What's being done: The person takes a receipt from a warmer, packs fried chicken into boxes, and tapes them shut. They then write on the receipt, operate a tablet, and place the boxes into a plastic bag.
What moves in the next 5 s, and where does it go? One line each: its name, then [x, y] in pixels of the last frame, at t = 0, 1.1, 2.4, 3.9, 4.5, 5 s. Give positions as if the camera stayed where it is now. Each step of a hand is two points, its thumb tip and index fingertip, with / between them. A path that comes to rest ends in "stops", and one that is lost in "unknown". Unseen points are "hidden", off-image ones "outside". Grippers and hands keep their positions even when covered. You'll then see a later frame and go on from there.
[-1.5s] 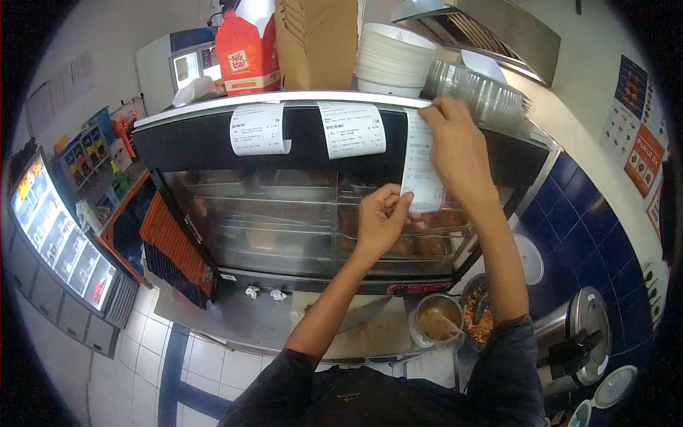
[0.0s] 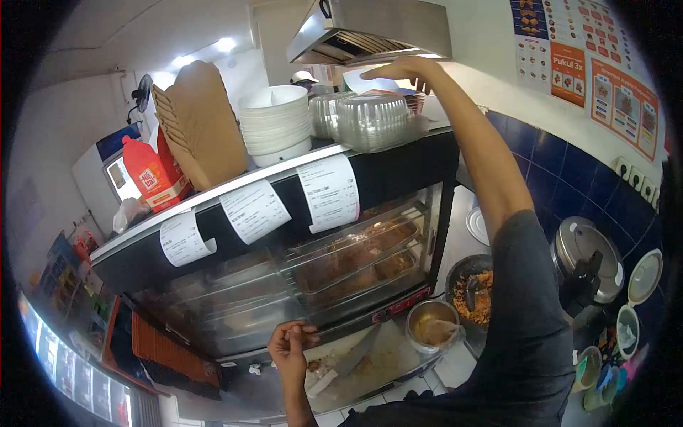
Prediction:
white, orange and green takeaway box: hidden hidden hidden hidden [377, 68] [534, 143]
left hand: [295, 322]/[302, 322] [330, 344]/[336, 340] [347, 346]/[351, 342] [432, 108]/[416, 100] [434, 118]/[410, 105] [492, 201]/[477, 190]
right hand: [361, 76]/[389, 69] [357, 95]/[359, 87] [360, 90]/[370, 88] [371, 78]/[379, 89] [375, 54]/[379, 45] [513, 143]/[516, 109]

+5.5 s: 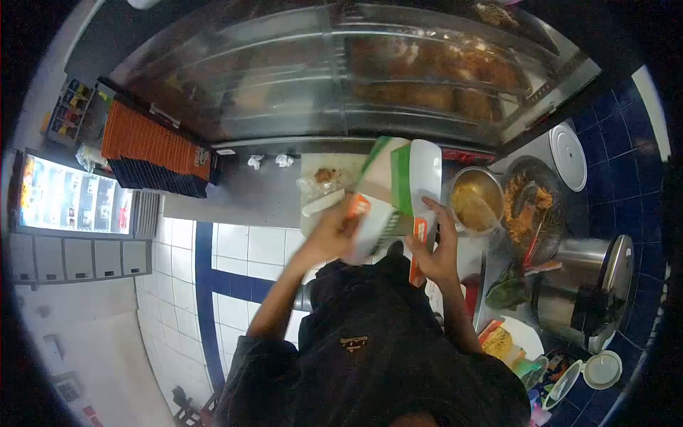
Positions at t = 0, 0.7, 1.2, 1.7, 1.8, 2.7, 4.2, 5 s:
white, orange and green takeaway box: [418, 197] [394, 207] [402, 204] [402, 204] [402, 204] [402, 204] [402, 204] [381, 211]
white, orange and green takeaway box: [371, 203] [260, 186] stops
piece of fried chicken: hidden hidden hidden hidden hidden hidden [493, 73] [446, 165]
left hand: [360, 214]/[362, 198] [323, 220]/[311, 196] [331, 191]/[329, 189] [360, 216]/[357, 218] [363, 218]/[364, 220] [350, 245]/[351, 242] [368, 238]/[379, 244] [344, 218]/[349, 229]
right hand: [405, 237]/[425, 200] [396, 230]/[411, 218] [335, 200]/[331, 196] [377, 167]/[359, 167] [391, 165]/[378, 155] [538, 115]/[545, 112] [481, 61]/[483, 61] [458, 166]/[465, 155]

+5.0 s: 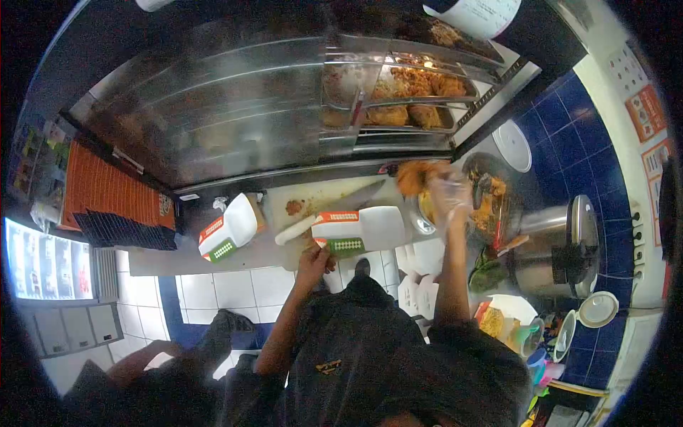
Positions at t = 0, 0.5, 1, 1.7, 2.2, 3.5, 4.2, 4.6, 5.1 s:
piece of fried chicken: [418, 176] [376, 230] stops
piece of fried chicken: hidden hidden hidden hidden hidden [293, 187] [240, 229] stops
left hand: [326, 244]/[332, 254] [326, 242]/[333, 250] [323, 244]/[327, 250] [307, 264]/[314, 264] [308, 254]/[315, 253] [243, 231]/[252, 236] [237, 247]/[244, 250] [258, 255]/[252, 255] [277, 251]/[274, 249]
right hand: [430, 175]/[434, 164] [394, 229]/[397, 225] [461, 88]/[465, 87] [351, 58]/[355, 57] [354, 58]/[360, 55] [299, 189]/[299, 173] [239, 223]/[237, 209] [286, 242]/[278, 240] [321, 278]/[303, 265]

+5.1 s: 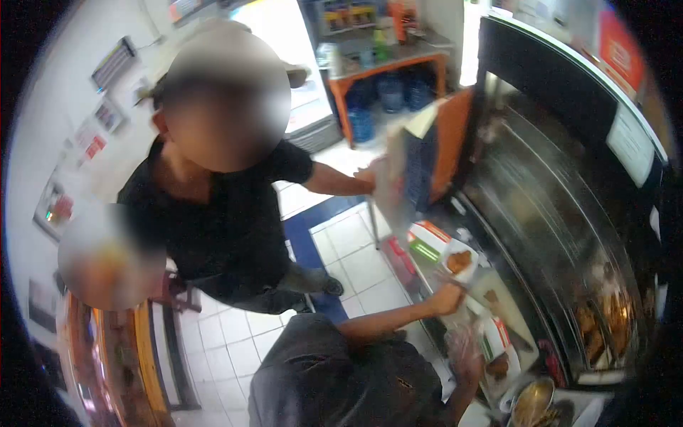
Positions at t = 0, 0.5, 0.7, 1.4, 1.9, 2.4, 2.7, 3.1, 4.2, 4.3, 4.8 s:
white, orange and green takeaway box: [496, 347] [496, 347] [496, 347] [496, 347] [496, 347] [496, 347] [494, 352] [493, 355] outside outside outside
white, orange and green takeaway box: [442, 253] [442, 253] [442, 253] [442, 253] [442, 253] [444, 249] [443, 248] [443, 242] outside outside outside
piece of fried chicken: [498, 367] [498, 367] [498, 367] [498, 367] [498, 367] [498, 367] [501, 368] [498, 371] outside outside outside
piece of fried chicken: [459, 262] [459, 262] [459, 262] [459, 262] [459, 262] [460, 260] [459, 260] [458, 261] outside outside outside
sliding glass warmer door: [550, 251] [550, 251] [550, 251] [550, 251] [602, 304] [606, 316] [606, 316] [606, 316] hidden hidden hidden
left hand: [455, 299]/[456, 296] [469, 307]/[477, 300] [467, 309]/[477, 300] [463, 312]/[470, 303] [436, 278]/[432, 273] [442, 262]/[443, 266] [442, 257]/[442, 263] [439, 257]/[437, 264] outside outside outside
right hand: [460, 344]/[462, 325] [469, 345]/[467, 333] [461, 326]/[465, 314] [572, 299]/[579, 304] [609, 335]/[614, 348] unknown

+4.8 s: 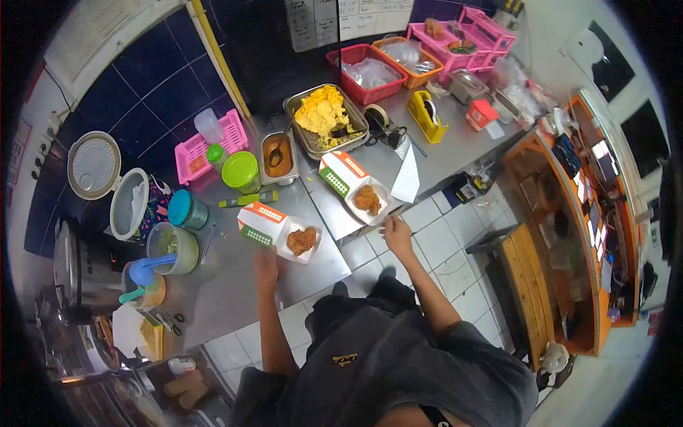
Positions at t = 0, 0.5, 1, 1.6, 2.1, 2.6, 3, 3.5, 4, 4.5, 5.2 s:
white, orange and green takeaway box: [355, 187] [354, 186] [367, 194] [369, 198] [368, 197] [374, 187] [375, 184] [374, 183] [374, 183] [378, 182] [411, 178]
strip of clear tape: hidden hidden hidden hidden hidden hidden hidden hidden [403, 137] [403, 177] [410, 182]
left hand: [271, 248]/[270, 247] [346, 175]/[332, 176] [368, 211]/[369, 187] [375, 216]/[379, 190] [377, 218]/[378, 193] [388, 189]/[372, 174] [387, 187]/[373, 170] [388, 188]/[374, 171] [387, 190]/[371, 170] [388, 190]/[359, 169] [413, 181]/[389, 164]
right hand: [386, 217]/[386, 216] [361, 169]/[367, 167] [379, 179]/[375, 184] [387, 212]/[387, 201] [387, 203]/[387, 200] [449, 122]/[450, 122] [412, 120]/[412, 118] [397, 127]/[396, 131] [403, 138]/[404, 140] [404, 171]/[404, 175] [416, 178]/[418, 178]

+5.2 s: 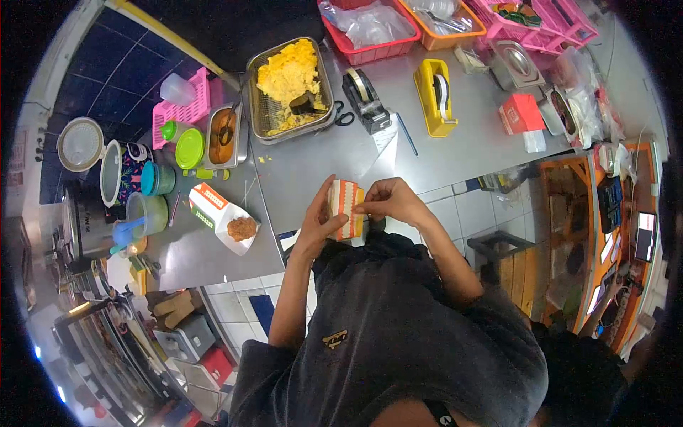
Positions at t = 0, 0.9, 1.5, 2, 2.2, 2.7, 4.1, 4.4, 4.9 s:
white, orange and green takeaway box: [346, 209] [484, 157] [483, 147] stops
white, orange and green takeaway box: [224, 218] [219, 216] [253, 213] [276, 198] [295, 186] [303, 192] stops
piece of fried chicken: [242, 228] [263, 219] [277, 213] [296, 202] hidden hidden hidden hidden hidden
left hand: [348, 214]/[332, 174] [240, 214]/[219, 213] [238, 216]/[239, 214] [273, 217]/[253, 206] [289, 220]/[270, 196] [299, 223]/[294, 190] [320, 201]/[293, 190] [327, 195]/[303, 175] [323, 196]/[300, 175]
right hand: [360, 206]/[367, 204] [497, 158]/[489, 155] [325, 192]/[320, 181] [269, 177]/[269, 170] [298, 161]/[299, 160] [320, 220]/[320, 208] [327, 215]/[328, 210] [325, 213]/[328, 210] [375, 117]/[380, 114]

